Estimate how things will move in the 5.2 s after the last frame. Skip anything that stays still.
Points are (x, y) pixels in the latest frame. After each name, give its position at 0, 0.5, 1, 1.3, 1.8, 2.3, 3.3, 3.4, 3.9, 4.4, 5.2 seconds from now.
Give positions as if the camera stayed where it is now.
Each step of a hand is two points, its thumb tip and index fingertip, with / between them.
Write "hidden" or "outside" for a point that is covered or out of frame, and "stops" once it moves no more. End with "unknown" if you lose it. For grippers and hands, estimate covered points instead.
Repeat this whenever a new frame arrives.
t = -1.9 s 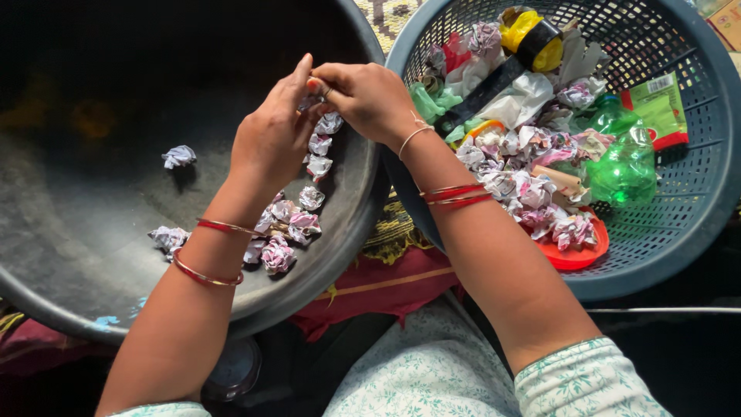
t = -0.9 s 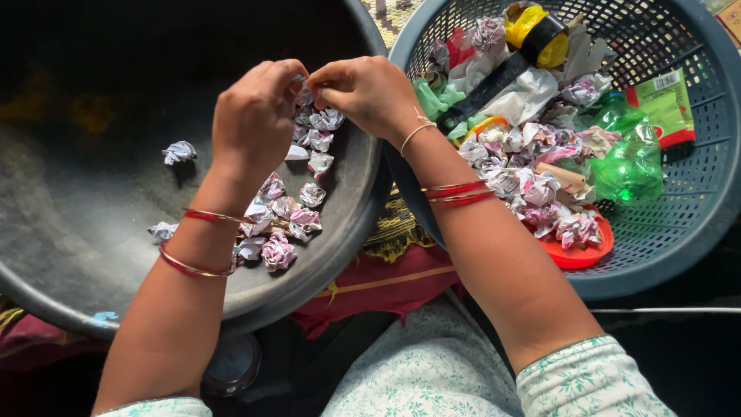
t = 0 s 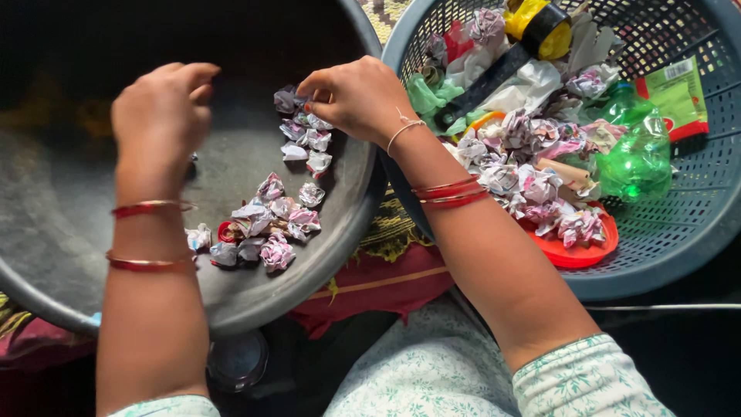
crumpled white paper ball: (192, 156) (187, 152) (259, 120) (305, 100) (307, 92) (306, 92) (369, 42) (482, 56) hidden hidden hidden
small white paper wad: (294, 152) (294, 152) (294, 152) (294, 152) (294, 152) (294, 152) (294, 152) (294, 152) (292, 149) (289, 125) (302, 93)
left hand: (201, 93)/(212, 71) (188, 157)/(173, 143) (250, 136)/(258, 116) (298, 97)/(297, 91) (299, 96)/(305, 92) (297, 96)/(299, 92) (318, 91)/(304, 31) (318, 84)/(311, 32) (282, 148)/(286, 140) (285, 133)/(268, 132) (306, 97)/(297, 87)
right hand: (307, 105)/(303, 92) (304, 106)/(301, 91) (303, 107)/(300, 93) (308, 113)/(296, 82) (314, 97)/(308, 86) (317, 97)/(312, 88) (310, 115)/(319, 99) (308, 111)/(324, 99) (308, 107)/(302, 85) (306, 107)/(301, 86) (312, 99)/(311, 89)

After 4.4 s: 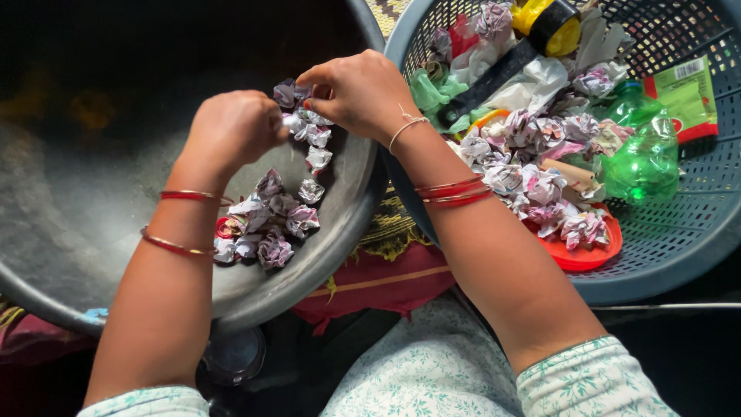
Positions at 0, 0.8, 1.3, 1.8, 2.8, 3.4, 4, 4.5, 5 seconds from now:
small white paper wad: (291, 123) (303, 90) (306, 72) (301, 82) (305, 72) (307, 82) (305, 91) (308, 91) (290, 87)
left hand: (286, 130)/(269, 129) (307, 94)/(298, 84) (286, 79)/(299, 39) (290, 77)/(288, 85) (300, 87)/(287, 82) (294, 96)/(295, 93) (293, 90)/(302, 87) (308, 91)/(304, 90) (276, 85)/(272, 77)
right hand: (307, 104)/(302, 83) (314, 97)/(312, 85) (309, 68)/(326, 89) (300, 74)/(317, 86) (309, 76)/(323, 79) (315, 90)/(302, 74) (314, 90)/(313, 81) (310, 95)/(308, 81) (302, 98)/(312, 86)

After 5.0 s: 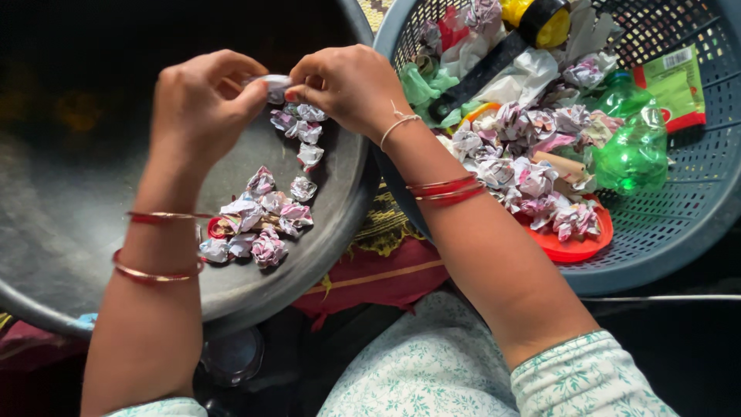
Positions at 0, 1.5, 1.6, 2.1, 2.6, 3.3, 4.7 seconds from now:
crumpled white and red paper ball: (309, 155) (292, 142) (291, 133) (287, 79) (301, 81) (297, 73) (289, 81)
left hand: (262, 84)/(258, 76) (284, 145)/(288, 136) (277, 122)/(280, 111) (279, 84)/(282, 79) (292, 79)/(291, 75) (300, 87)/(293, 57) (288, 78)/(295, 86)
right hand: (289, 97)/(299, 84) (289, 96)/(290, 86) (285, 95)/(290, 86) (297, 81)/(289, 65) (303, 73)/(303, 70) (309, 77)/(285, 34) (292, 100)/(283, 64)

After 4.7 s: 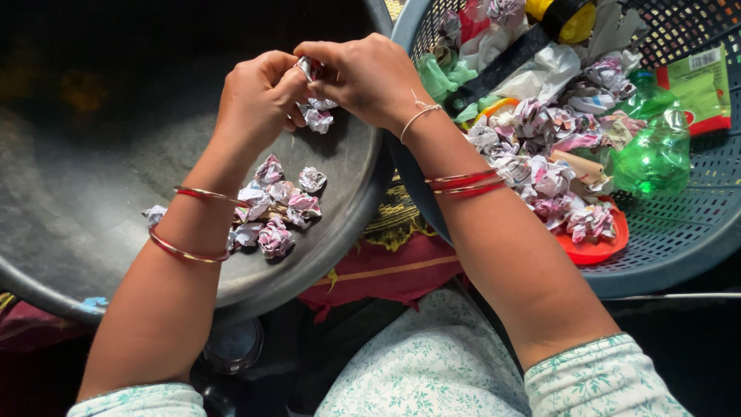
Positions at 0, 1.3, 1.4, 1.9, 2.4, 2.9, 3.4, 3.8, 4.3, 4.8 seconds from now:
crumpled white and red paper ball: (306, 70) (314, 76) (308, 63) (280, 33) (576, 121) hidden hidden hidden hidden hidden
crumpled white and pink paper ball: hidden (295, 113) (295, 113) (295, 113) (299, 111) (303, 110) (310, 104) (311, 72) (310, 71) (307, 62)
left hand: (303, 66)/(310, 75) (314, 82)/(323, 82) (306, 73)/(316, 73) (274, 41)/(274, 16) (332, 65)/(338, 33) (306, 123)/(314, 103) (309, 119)/(307, 102) (305, 79)/(306, 65) (297, 59)/(302, 52) (299, 86)/(303, 34)
right hand: (307, 89)/(300, 51) (318, 75)/(309, 57) (308, 46)/(304, 40) (306, 88)/(306, 75) (327, 90)/(331, 80) (313, 81)/(313, 72) (316, 85)/(310, 67) (319, 76)/(302, 36) (318, 76)/(311, 60) (302, 58)/(324, 75)

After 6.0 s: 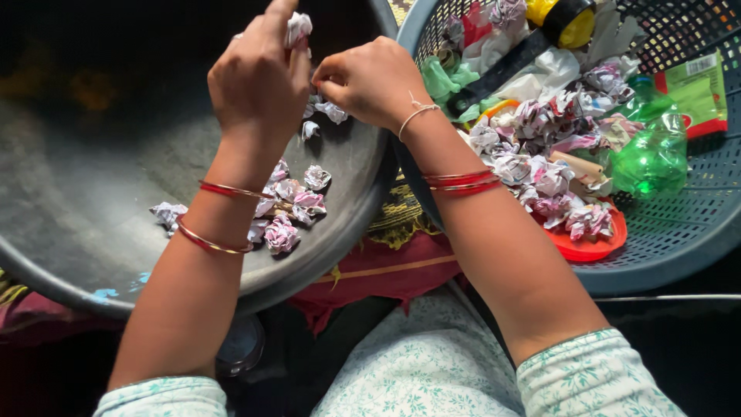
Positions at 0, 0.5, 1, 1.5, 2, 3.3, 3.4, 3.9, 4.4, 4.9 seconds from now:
crumpled white and pink paper ball: (298, 29) (563, 73) (563, 83) stops
small crumpled white paper ball: (310, 130) (310, 130) (323, 129) (324, 103) (327, 82) (266, 58) (247, 41) hidden hidden hidden
left hand: (301, 39)/(291, 4) (332, 32)/outside (309, 132)/(311, 129) (317, 106)/(322, 104) (322, 94)/(323, 64) (271, 72)/(277, 46) (267, 49)/(264, 32) (370, 79)/(375, 36) (311, 112)/(314, 106) (313, 118)/(308, 122)
right hand: (323, 85)/(321, 82) (337, 88)/(338, 82) (337, 70)/(338, 64) (340, 80)/(332, 67) (329, 97)/(337, 79) (324, 88)/(335, 85) (324, 89)/(337, 87) (349, 96)/(344, 87) (330, 85)/(335, 78) (326, 85)/(334, 79)

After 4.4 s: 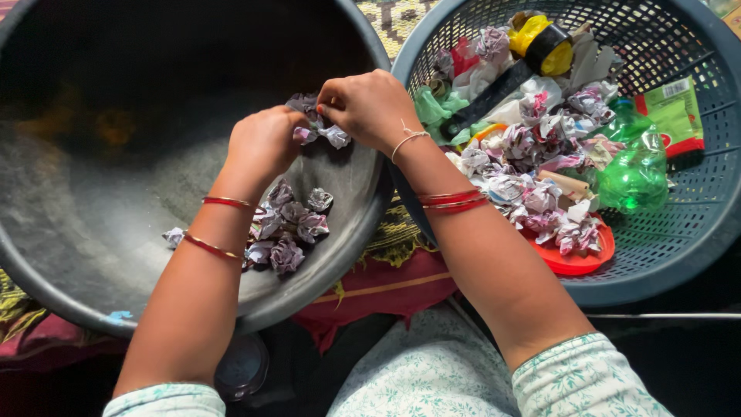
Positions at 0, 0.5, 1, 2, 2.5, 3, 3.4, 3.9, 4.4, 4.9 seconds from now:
crumpled white and purple paper wad: (304, 136) (315, 142) (311, 109) (314, 88) (313, 94) (310, 89) (312, 93) (282, 76) (232, 50) hidden
left hand: (303, 135)/(306, 130) (305, 141)/(301, 144) (298, 112)/(300, 114) (298, 95)/(305, 88) (302, 105)/(302, 101) (306, 99)/(293, 95) (295, 104)/(313, 77) (275, 84)/(269, 89) (230, 54)/(230, 46) (298, 84)/(304, 69)
right hand: (320, 110)/(325, 103) (316, 110)/(323, 105) (319, 119)/(314, 97) (311, 87)/(322, 98) (319, 99)/(309, 84) (324, 93)/(321, 88) (316, 97)/(326, 100) (311, 86)/(326, 100) (315, 93)/(327, 97) (317, 97)/(327, 97)

